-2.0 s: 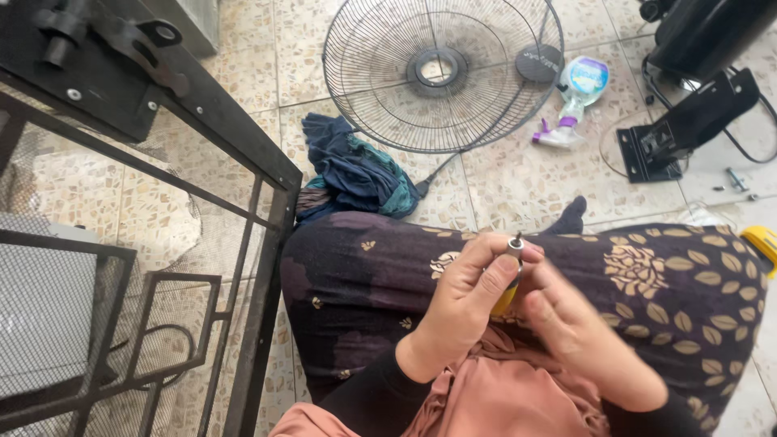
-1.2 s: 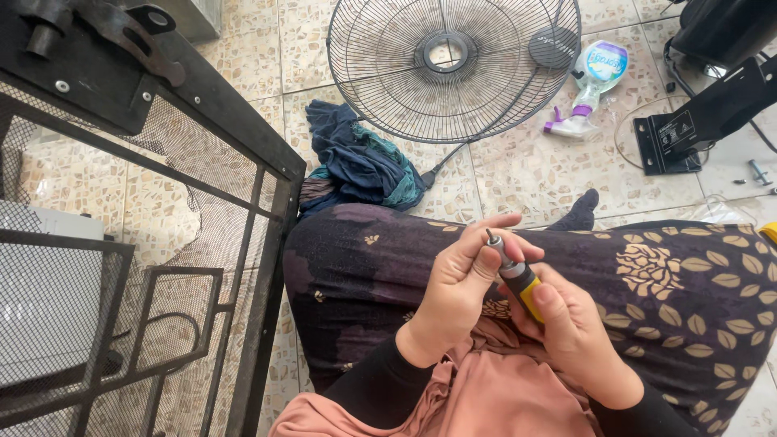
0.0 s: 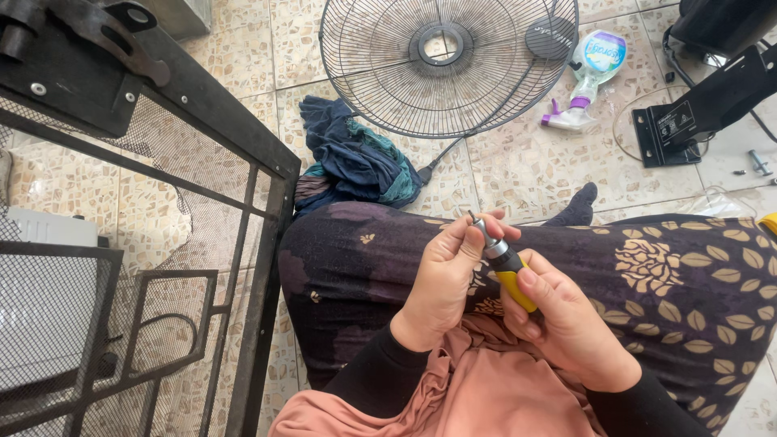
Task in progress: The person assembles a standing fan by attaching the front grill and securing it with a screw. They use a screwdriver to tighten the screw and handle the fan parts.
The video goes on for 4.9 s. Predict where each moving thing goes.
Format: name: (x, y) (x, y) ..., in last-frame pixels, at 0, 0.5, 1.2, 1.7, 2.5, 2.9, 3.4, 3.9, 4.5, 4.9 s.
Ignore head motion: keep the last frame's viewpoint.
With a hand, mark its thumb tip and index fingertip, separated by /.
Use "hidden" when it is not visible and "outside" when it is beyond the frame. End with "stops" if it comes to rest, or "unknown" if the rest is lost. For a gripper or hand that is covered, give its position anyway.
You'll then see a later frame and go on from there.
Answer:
yellow and black screwdriver: (509, 271) (514, 268) (512, 265) (513, 265) (524, 258) (521, 259) (522, 264) (514, 267) (511, 273) (511, 262)
left hand: (479, 227)/(500, 238) (480, 236)/(517, 228) (471, 220)/(491, 235) (470, 219)/(491, 236) (512, 252)/(504, 211) (513, 251)/(526, 227) (514, 248)/(521, 230) (492, 235)/(517, 235) stops
right hand: (527, 268)/(512, 281) (522, 273)/(516, 273) (498, 276)/(510, 263) (497, 279)/(525, 255) (515, 276)/(539, 256) (524, 274)/(517, 255) (505, 277)/(541, 256) (500, 284)/(538, 260) (531, 257)/(497, 285) (518, 268)/(508, 264)

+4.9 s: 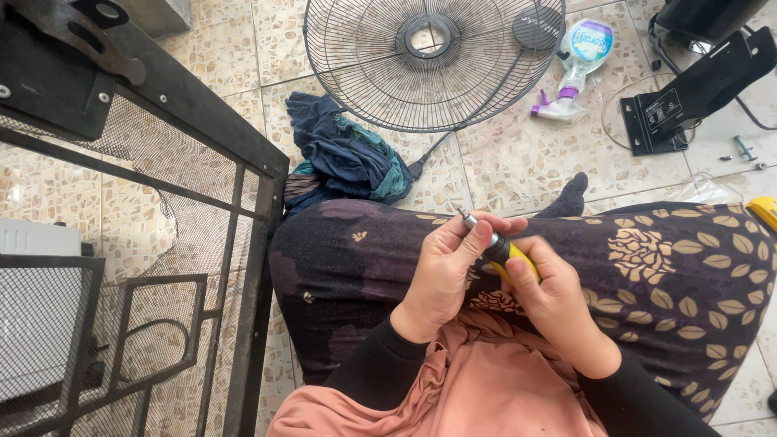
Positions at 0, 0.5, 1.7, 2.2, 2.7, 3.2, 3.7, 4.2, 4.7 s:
yellow and black screwdriver: (505, 254) (506, 253) (515, 246) (516, 249) (515, 263) (518, 260) (512, 270) (511, 255) (506, 266)
small metal screwdriver bit: (461, 211) (461, 212) (470, 200) (472, 198) (475, 206) (477, 203) (470, 213) (463, 209) (462, 221)
left hand: (483, 223)/(505, 227) (483, 223)/(505, 225) (503, 242)/(500, 208) (504, 239)/(500, 205) (514, 249)/(534, 242) (516, 242)/(530, 235) (505, 249)/(531, 242) (501, 238)/(522, 229) (481, 229)/(505, 235)
right hand: (513, 259)/(502, 255) (510, 259)/(506, 257) (505, 260)/(510, 252) (501, 262)/(527, 243) (512, 273)/(496, 241) (503, 268)/(517, 246) (529, 260)/(497, 247) (496, 267)/(508, 246) (486, 278)/(509, 268)

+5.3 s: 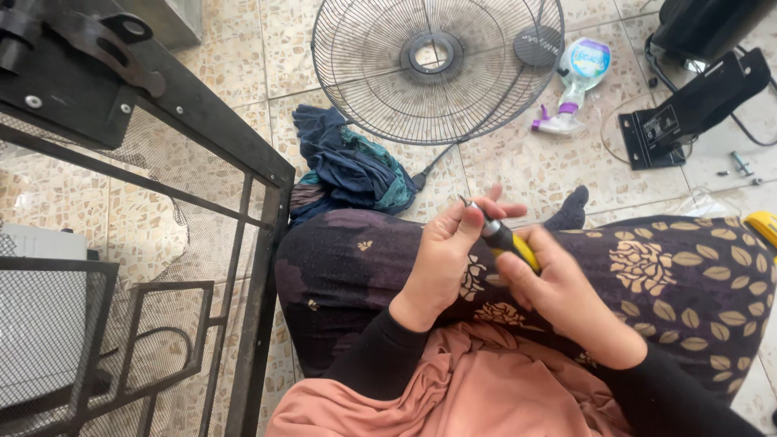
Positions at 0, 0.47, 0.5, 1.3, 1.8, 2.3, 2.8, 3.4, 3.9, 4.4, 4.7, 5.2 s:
yellow and black screwdriver: (509, 244) (538, 51) (535, 51) (490, 98) (475, 101) (479, 109) (472, 99) (495, 76) (515, 59) (511, 51) (512, 50) (510, 57)
small metal screwdriver bit: (464, 200) (456, 164) (456, 162) (447, 121) (442, 113) (446, 122) (446, 110) (466, 107) (473, 103) (470, 90) stops
round wire front fan grill: (432, 56) (432, 56) (432, 56) (434, 104) (437, 107) (433, 111) (437, 109) (418, 100) (434, 81) (435, 77) stops
left hand: (476, 210)/(499, 222) (429, 57)/(438, 60) (424, 56)/(431, 60) (444, 139)/(449, 133) (441, 141)/(451, 134) (439, 145)/(450, 141) (455, 147)/(450, 141) (468, 129)/(461, 122) (464, 121)/(466, 110) stops
right hand: (498, 256)/(500, 249) (530, 61)/(540, 49) (527, 55)/(538, 46) (486, 102)/(498, 90) (472, 110)/(479, 90) (469, 113)/(486, 100) (469, 110)/(473, 87) (480, 84)/(503, 61) (503, 54)/(519, 47) (495, 66)/(503, 39) (498, 59)/(503, 41) (494, 77)/(501, 47)

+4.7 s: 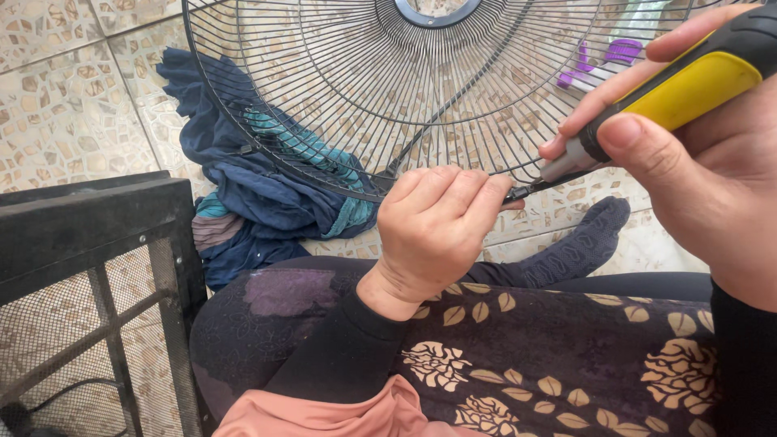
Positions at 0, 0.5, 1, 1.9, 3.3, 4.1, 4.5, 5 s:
yellow and black screwdriver: (662, 103) (647, 122) hidden hidden outside outside outside outside
small metal screwdriver bit: (529, 188) (527, 192) (532, 195) (547, 230) hidden outside hidden hidden
round wire front fan grill: (437, 56) (435, 55) (439, 35) outside outside stops
left hand: (497, 195)/(503, 174) (496, 195)/(501, 176) (494, 196)/(501, 179) (563, 247)/(531, 193) outside (715, 394)/(735, 410) (697, 381)/(711, 385) (708, 385)/(717, 382)
right hand: (615, 121)/(639, 53) (590, 156)/(629, 76) (576, 142)/(620, 69) (663, 138)/(641, 125) outside outside (735, 268)/(738, 271) (740, 269)/(748, 273)

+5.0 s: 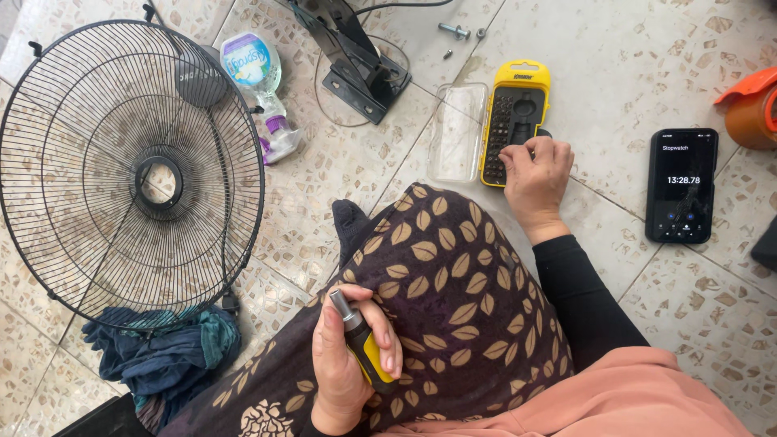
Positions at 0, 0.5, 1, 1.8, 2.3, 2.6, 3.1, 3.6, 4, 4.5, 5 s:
yellow and black screwdriver: (364, 346) (371, 346) (370, 348) (322, 175) (375, 157) (339, 197) stops
round wire front fan grill: (151, 181) (151, 181) (151, 181) (140, 202) (162, 195) (185, 186) (112, 213) (64, 255) (70, 238) (72, 224) (81, 222)
round dark logo cap: (202, 79) (202, 79) (202, 79) (202, 79) (202, 79) (202, 79) (202, 79) (202, 79) (208, 79) (200, 53) (51, 157)
left hand: (321, 309)/(364, 295) (330, 312)/(369, 296) (326, 315)/(366, 300) (203, 268)/(156, 277) (161, 264)/(142, 283) (133, 290)/(130, 308) (177, 289)/(138, 263) (122, 285)/(116, 289) (151, 268)/(142, 269) (163, 259)/(157, 258) (178, 257)/(169, 252)
right hand: (502, 155)/(505, 154) (506, 154)/(509, 152) (525, 165)/(506, 151) (336, 191)/(330, 171) (358, 141)/(357, 122) (297, 143)/(316, 136) (182, 188)/(189, 168) (250, 180)/(251, 174) (256, 109)/(244, 90) (224, 50)/(225, 31) (67, 113)/(73, 126)

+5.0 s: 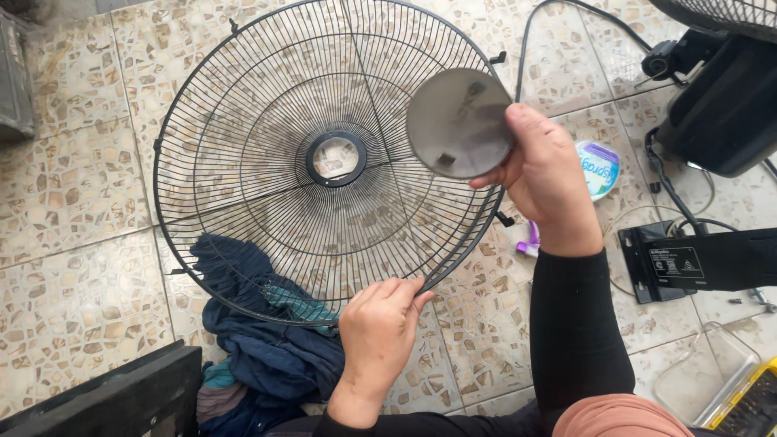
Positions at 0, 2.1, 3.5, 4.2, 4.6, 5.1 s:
yellow and black screwdriver: (550, 333) (550, 333) (550, 333) (550, 333) (547, 303) hidden
round wire front fan grill: (335, 158) (313, 149) (284, 148) (291, 130) stops
round dark logo cap: (460, 124) (458, 338) stops
black fan body with motor, blades and bracket: (724, 103) (769, 116) hidden (655, 266) (675, 262) (675, 262)
left hand: (429, 296)/(421, 281) (398, 288)/(386, 284) (415, 289)/(406, 256) (458, 316)/(455, 294) (469, 335)/(464, 317) (520, 400)/(480, 342)
right hand: (516, 107)/(483, 108) outside unknown

